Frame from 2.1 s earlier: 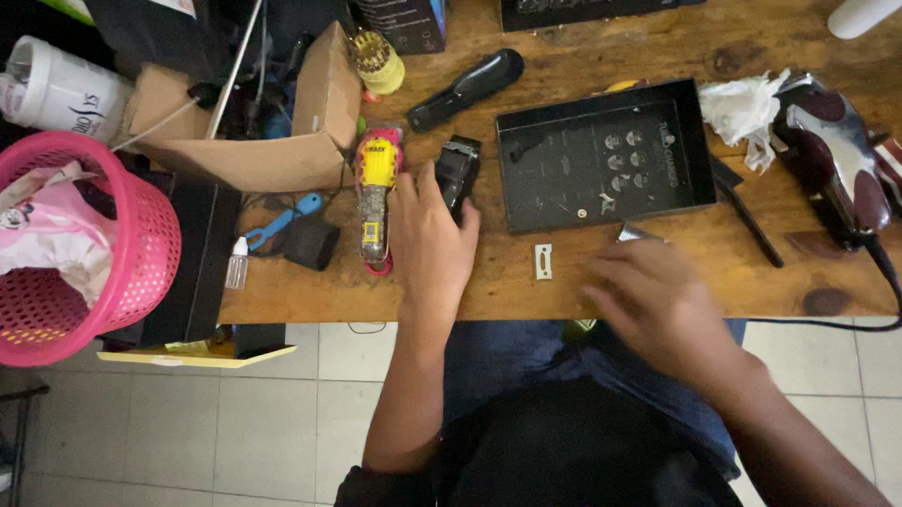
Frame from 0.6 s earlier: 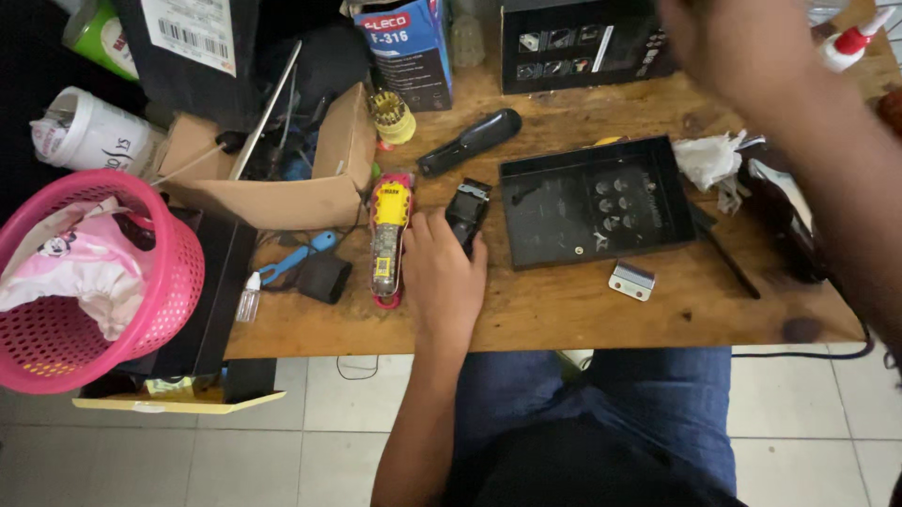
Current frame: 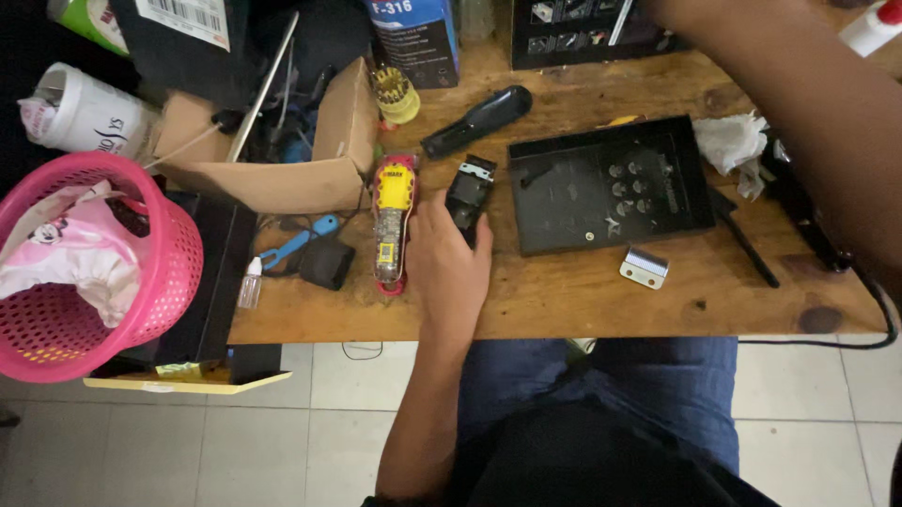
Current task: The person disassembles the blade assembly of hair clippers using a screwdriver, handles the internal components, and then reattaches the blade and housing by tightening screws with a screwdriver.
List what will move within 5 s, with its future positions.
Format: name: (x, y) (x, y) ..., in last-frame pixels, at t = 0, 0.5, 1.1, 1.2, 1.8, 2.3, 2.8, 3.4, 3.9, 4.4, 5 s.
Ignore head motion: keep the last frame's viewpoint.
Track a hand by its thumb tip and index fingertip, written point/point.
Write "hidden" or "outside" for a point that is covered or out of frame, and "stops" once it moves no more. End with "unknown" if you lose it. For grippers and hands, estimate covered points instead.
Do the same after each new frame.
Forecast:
black cordless hair clipper: (467, 201) (469, 202) (457, 183) (459, 200) (461, 224) (477, 263) (520, 301) (566, 319) (560, 334) (545, 332) (540, 330)
wide silver comb blade: (644, 268) (644, 268) (644, 268) (644, 268) (642, 284) (644, 293) (640, 296) (668, 293) (655, 296) stops
left hand: (482, 218)/(447, 191) (484, 219)/(450, 192) (473, 202)/(435, 176) (477, 213)/(440, 185) (487, 233)/(446, 208) (512, 271)/(471, 230) (566, 322)/(521, 267) (572, 315)/(577, 282) (533, 310)/(567, 299) (516, 302)/(554, 297) (508, 295)/(547, 294)

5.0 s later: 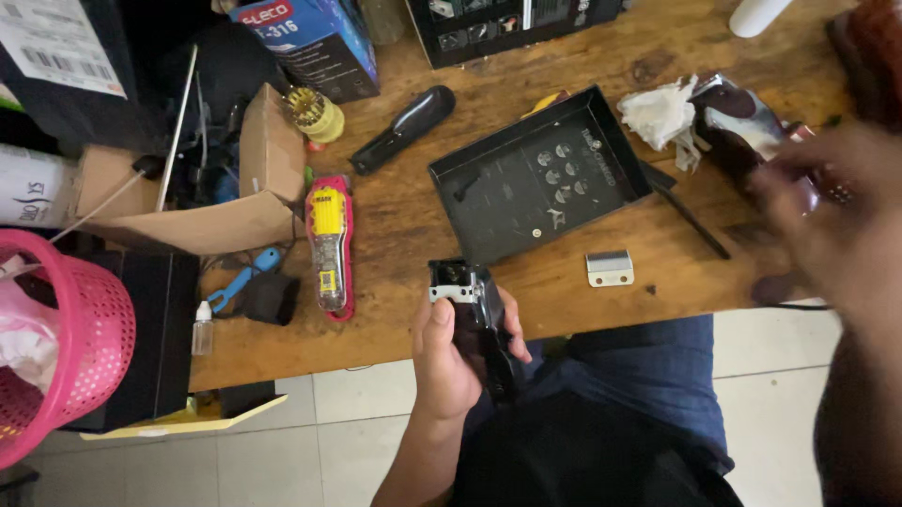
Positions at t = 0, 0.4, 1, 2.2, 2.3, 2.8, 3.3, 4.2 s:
black cordless hair clipper: (476, 327) (419, 324) (440, 329) (489, 322) (480, 321) (403, 346) (323, 371) (454, 319)
crumpled white tissue: (661, 115) (661, 115) (651, 114) (617, 72) stops
maroon and silver corded clipper: (747, 134) (747, 134) (747, 134) (745, 149) (731, 143) (684, 140) (684, 140) (718, 134)
small black cleaning brush: (686, 214) (674, 208) (655, 210) stops
left hand: (435, 298)/(484, 287) (366, 304)/(438, 300) (396, 299)/(457, 306) (450, 286)/(498, 290) (442, 287)/(491, 289) (357, 324)/(411, 315) (263, 356)/(323, 335) (412, 284)/(465, 284)
right hand: (762, 180)/(784, 164) (666, 234)/(682, 195) (666, 181)/(657, 143) (735, 223)/(779, 145) (712, 213)/(758, 139) (690, 182)/(722, 142) (592, 227)/(595, 188) (698, 201)/(745, 133)

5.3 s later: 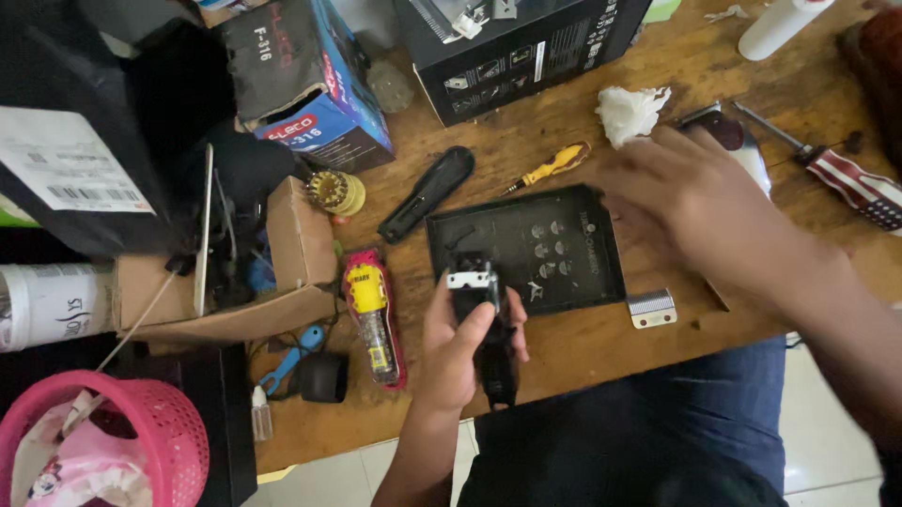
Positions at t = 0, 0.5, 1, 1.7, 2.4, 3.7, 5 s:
black cordless hair clipper: (486, 327) (505, 321) (529, 324) (563, 310) (564, 306) (593, 355) (578, 362)
yellow-handled screwdriver: (550, 168) (537, 168) (549, 152) (756, 242) (744, 244) (803, 287) (799, 329)
left hand: (486, 305)/(492, 280) (481, 285)/(507, 275) (485, 275)/(538, 290) (553, 286)/(567, 273) (576, 309)/(573, 287) (660, 351)/(573, 309) (597, 340)/(566, 325)
right hand: (618, 215)/(587, 182) (565, 160)/(523, 155) (584, 153)/(560, 137) (834, 249)/(806, 222) (807, 247)/(780, 223) (843, 279)/(821, 274) (838, 294)/(817, 306)

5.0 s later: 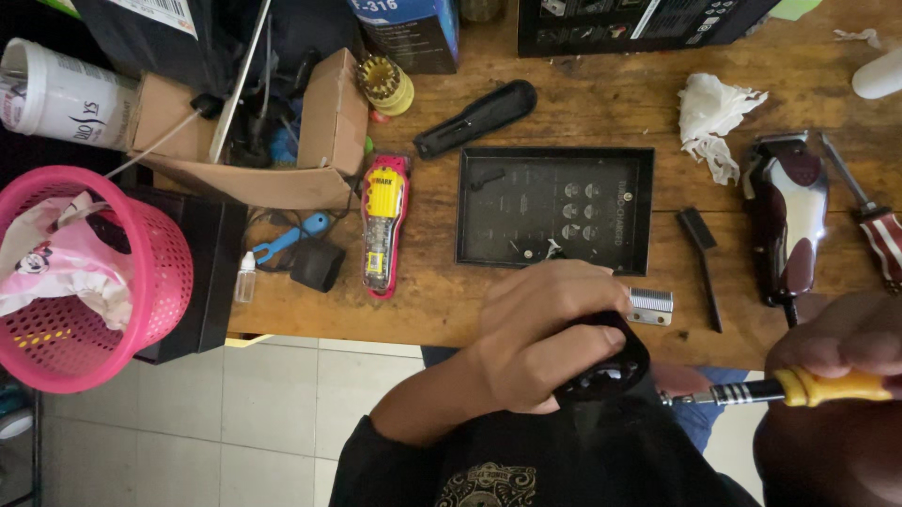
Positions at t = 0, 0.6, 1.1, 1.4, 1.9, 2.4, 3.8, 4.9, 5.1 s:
black cordless hair clipper: (603, 363) (614, 360) (609, 362) (604, 369) (602, 369) (616, 356) (577, 278) (576, 289) (557, 317)
yellow-handled screwdriver: (817, 389) (824, 358) (821, 373) (814, 372) (810, 345) (802, 359) (676, 292) (676, 294) (684, 277)
left hand: (630, 346)/(609, 323) (659, 348)/(617, 309) (637, 344)/(614, 325) (634, 346)/(612, 332) (640, 350)/(606, 327) (696, 409)/(652, 326) (630, 327)/(594, 250) (632, 340)/(595, 269) (620, 320)/(611, 265)
right hand: (883, 374)/(852, 376) (900, 354)/(875, 350) (880, 382)/(872, 361) (872, 364)/(851, 343) (895, 350)/(874, 314) (879, 372)/(862, 347) (677, 324)/(653, 283) (681, 320)/(637, 286) (698, 289)/(639, 258)

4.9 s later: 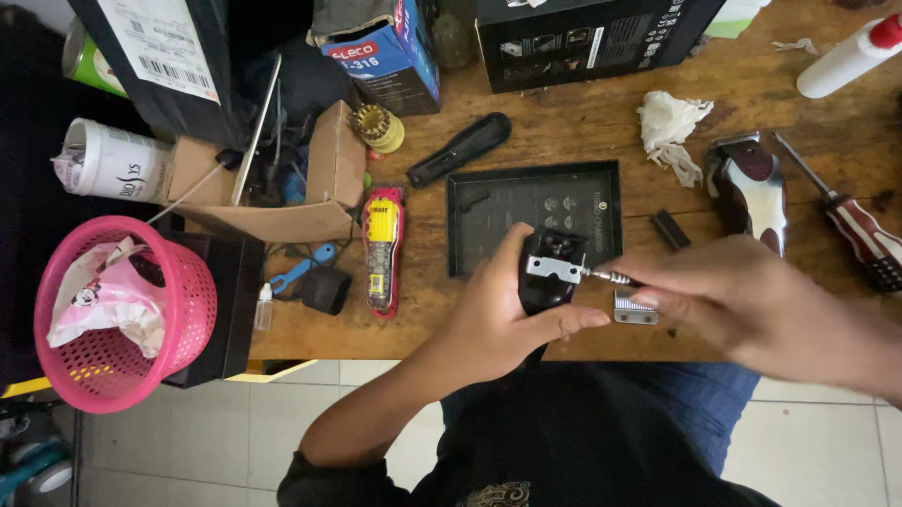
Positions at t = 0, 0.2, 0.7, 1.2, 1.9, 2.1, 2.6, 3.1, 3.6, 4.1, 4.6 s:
black cordless hair clipper: (548, 282) (535, 309) (540, 287) (558, 311) (553, 305) (551, 302) (538, 292) (544, 299) (547, 295) (547, 292) (531, 307)
yellow-handled screwdriver: (645, 284) (648, 267) (660, 288) (678, 314) (665, 320) (665, 292) (641, 265) (658, 312) (660, 288) (650, 275) (624, 263)
left hand: (599, 321)/(565, 264) (587, 304)/(580, 261) (586, 319)/(577, 276) (590, 373)/(607, 257) (587, 348)/(581, 285) (589, 341)/(573, 288) (576, 311)/(564, 260) (578, 338)/(565, 286) (584, 330)/(564, 279) (587, 319)/(573, 267) (571, 306)/(568, 266)
right hand: (653, 307)/(611, 280) (666, 278)/(605, 253) (672, 314)/(643, 267) (709, 315)/(668, 298) (680, 314)/(664, 349) (679, 318)/(660, 317) (648, 297)/(650, 248) (662, 288)/(659, 339) (661, 317)/(655, 285) (660, 286)/(638, 280) (645, 274)/(614, 240)

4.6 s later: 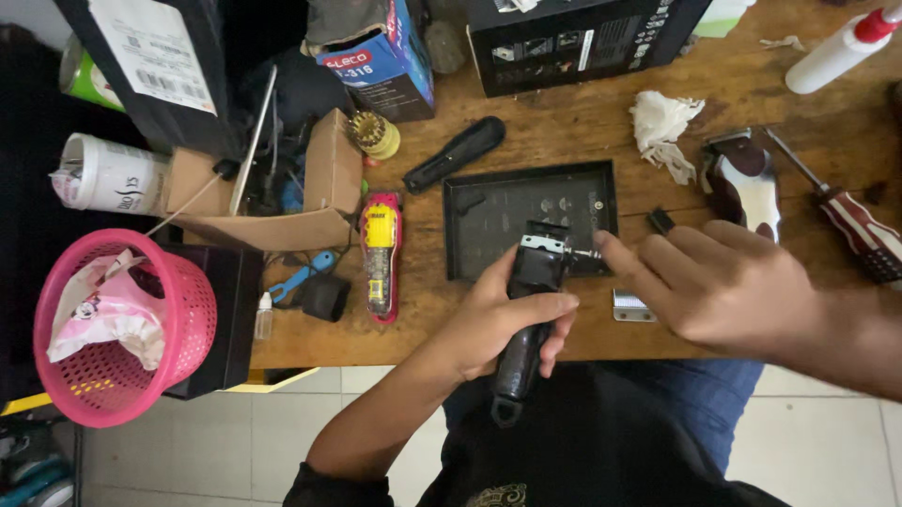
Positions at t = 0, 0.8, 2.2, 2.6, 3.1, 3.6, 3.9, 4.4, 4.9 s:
black cordless hair clipper: (528, 307) (536, 303) (536, 298) (541, 302) (463, 279) (419, 287) (432, 285) (488, 287) (500, 292)
yellow-handled screwdriver: (620, 261) (626, 265) (652, 282) (634, 270) (670, 160) (585, 140) (586, 146) stops
left hand: (569, 304)/(565, 265) (577, 316)/(569, 271) (578, 321)/(559, 270) (582, 324)/(563, 281) (487, 266)/(484, 236) (436, 296)/(437, 254) (465, 298)/(453, 259) (526, 307)/(497, 268) (543, 320)/(516, 275)
right hand: (642, 271)/(610, 238) (640, 295)/(631, 269) (649, 269)/(622, 269) (641, 292)/(631, 273) (677, 201)/(668, 174) (598, 153)/(587, 137) (610, 161)/(603, 145) (549, 271)/(528, 248) (526, 292)/(522, 262)

